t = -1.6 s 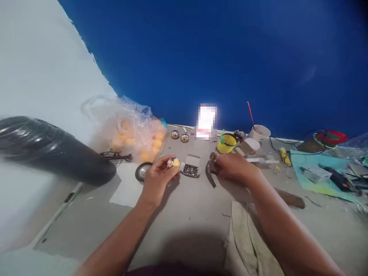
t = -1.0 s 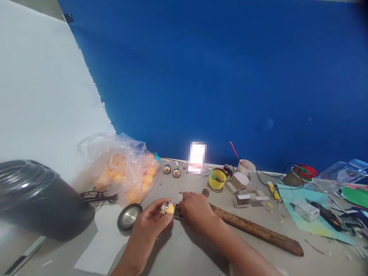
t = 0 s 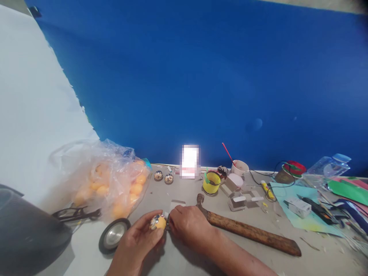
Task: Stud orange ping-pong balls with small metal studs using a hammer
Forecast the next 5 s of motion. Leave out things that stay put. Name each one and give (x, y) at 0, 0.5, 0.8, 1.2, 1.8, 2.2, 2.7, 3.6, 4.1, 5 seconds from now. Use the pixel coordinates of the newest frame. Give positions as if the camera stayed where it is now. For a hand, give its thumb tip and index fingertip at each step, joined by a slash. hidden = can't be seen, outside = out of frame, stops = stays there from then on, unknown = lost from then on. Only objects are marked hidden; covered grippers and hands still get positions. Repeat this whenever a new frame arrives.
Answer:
studded orange ping-pong ball: (159, 222) (158, 222) (157, 222) (158, 223) (161, 228) (161, 228) (161, 230) (163, 235) (167, 238) (165, 237)
small metal stud: hidden (176, 207) (174, 211) (170, 220) (167, 226) (168, 225) (167, 227) (168, 232) (170, 233) hidden
left hand: (163, 225)/(160, 214) (162, 227)/(160, 208) (163, 226)/(159, 210) (164, 228)/(161, 210) (168, 233)/(165, 215) (168, 234)/(166, 217) (168, 237)/(165, 219) (172, 242)/(169, 223) (177, 248)/(173, 228) (169, 237)/(171, 223)
right hand: (173, 222)/(173, 223) (175, 203)/(179, 210) (176, 208)/(176, 212) (172, 220)/(173, 219) (167, 230)/(169, 229) (168, 229)/(170, 228) (167, 232)/(170, 229) (170, 237)/(172, 237) (173, 241)/(174, 240) (202, 219)/(207, 214)

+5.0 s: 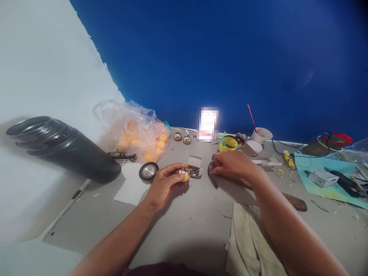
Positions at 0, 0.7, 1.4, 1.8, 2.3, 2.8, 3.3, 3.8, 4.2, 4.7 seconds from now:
studded orange ping-pong ball: (184, 175) (181, 170) (185, 174) (182, 170) (178, 164) (181, 168) stops
claw hammer with wooden handle: (254, 186) (251, 182) (246, 176) (260, 176) (253, 185) stops
left hand: (187, 175)/(188, 167) (189, 176)/(186, 161) (192, 181)/(190, 170) (188, 175)/(185, 161) (184, 166)/(182, 162) (187, 169)/(187, 166) (186, 169)/(185, 164) (189, 170)/(187, 166) stops

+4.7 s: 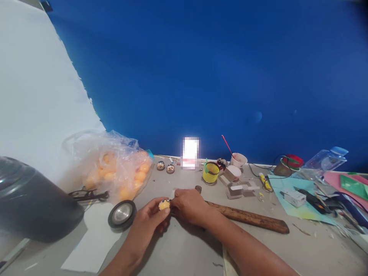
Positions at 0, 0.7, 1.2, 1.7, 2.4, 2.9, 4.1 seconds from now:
small metal stud: hidden hidden (170, 205) (175, 199) (175, 197) (170, 204) (168, 207)
left hand: (172, 206)/(171, 202) (170, 204)/(169, 201) (170, 206)/(168, 199) (168, 209)/(162, 195) (169, 212)/(166, 194) (168, 211)/(165, 193) (170, 215)/(170, 199)
right hand: (171, 210)/(173, 209) (174, 207)/(173, 208) (175, 205)/(171, 205) (176, 200)/(176, 197) (177, 198)/(178, 197) (171, 204)/(173, 203) (168, 211)/(170, 208)

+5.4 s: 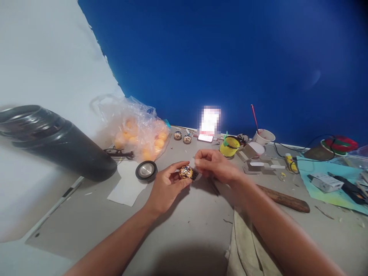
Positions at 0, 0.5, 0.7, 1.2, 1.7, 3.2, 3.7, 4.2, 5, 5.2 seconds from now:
studded orange ping-pong ball: (186, 172) (180, 167) (180, 168) (180, 172) (182, 171) (175, 164) (178, 166) (180, 167) stops
claw hammer with wooden handle: (258, 189) (259, 190) (260, 189) (244, 181) (249, 173) (257, 188) stops
left hand: (192, 179)/(189, 164) (187, 172)/(184, 161) (189, 174)/(183, 159) (189, 178)/(186, 165) (190, 179)/(188, 167) (183, 165)/(177, 160) unknown
right hand: (194, 161)/(198, 166) (222, 185)/(222, 173) (224, 180)/(222, 172) (201, 167)/(191, 164) (203, 165)/(190, 161) (202, 162)/(203, 165) (190, 168)/(189, 170) (191, 168)/(190, 170) (191, 171)/(190, 170) (191, 172)/(190, 171)

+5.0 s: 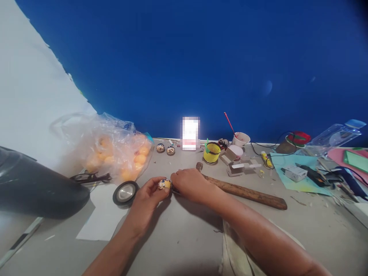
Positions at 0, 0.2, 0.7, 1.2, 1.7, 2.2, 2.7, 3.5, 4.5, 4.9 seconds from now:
left hand: (170, 187)/(168, 181) (170, 187)/(168, 181) (171, 186)/(162, 174) (170, 184)/(164, 174) (170, 186)/(164, 174) (170, 187)/(163, 176) (172, 189)/(164, 177) (172, 188)/(164, 178) stops
right hand: (177, 185)/(176, 184) (176, 186)/(176, 185) (174, 185)/(177, 183) (174, 180)/(177, 179) (175, 179)/(176, 179) (174, 182)/(174, 181) (171, 184)/(172, 183) (170, 182)/(172, 182) (171, 184)/(173, 185) (171, 187)/(173, 185)

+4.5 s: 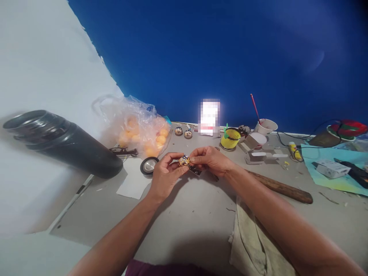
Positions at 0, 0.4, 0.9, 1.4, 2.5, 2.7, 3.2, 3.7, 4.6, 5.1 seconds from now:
claw hammer with wooden handle: (260, 179) (260, 179) (260, 179) (260, 179) (262, 156) (254, 156) (251, 167) (264, 164) (261, 183) (261, 183)
left hand: (190, 167)/(183, 157) (190, 167)/(183, 157) (188, 168)/(183, 159) (192, 167)/(186, 157) (190, 168)/(183, 157) (192, 169)/(184, 158) (193, 170)/(187, 158) (189, 166)/(187, 154) (178, 158)/(181, 155) (181, 159)/(183, 160)
right hand: (189, 160)/(190, 162) (189, 163)/(190, 162) (189, 164)/(191, 164) (191, 158)/(197, 159) (222, 147)/(224, 150) (208, 154)/(209, 158) (204, 159)/(213, 166) (226, 161)/(227, 156) (215, 161)/(216, 159) (199, 166)/(198, 168)

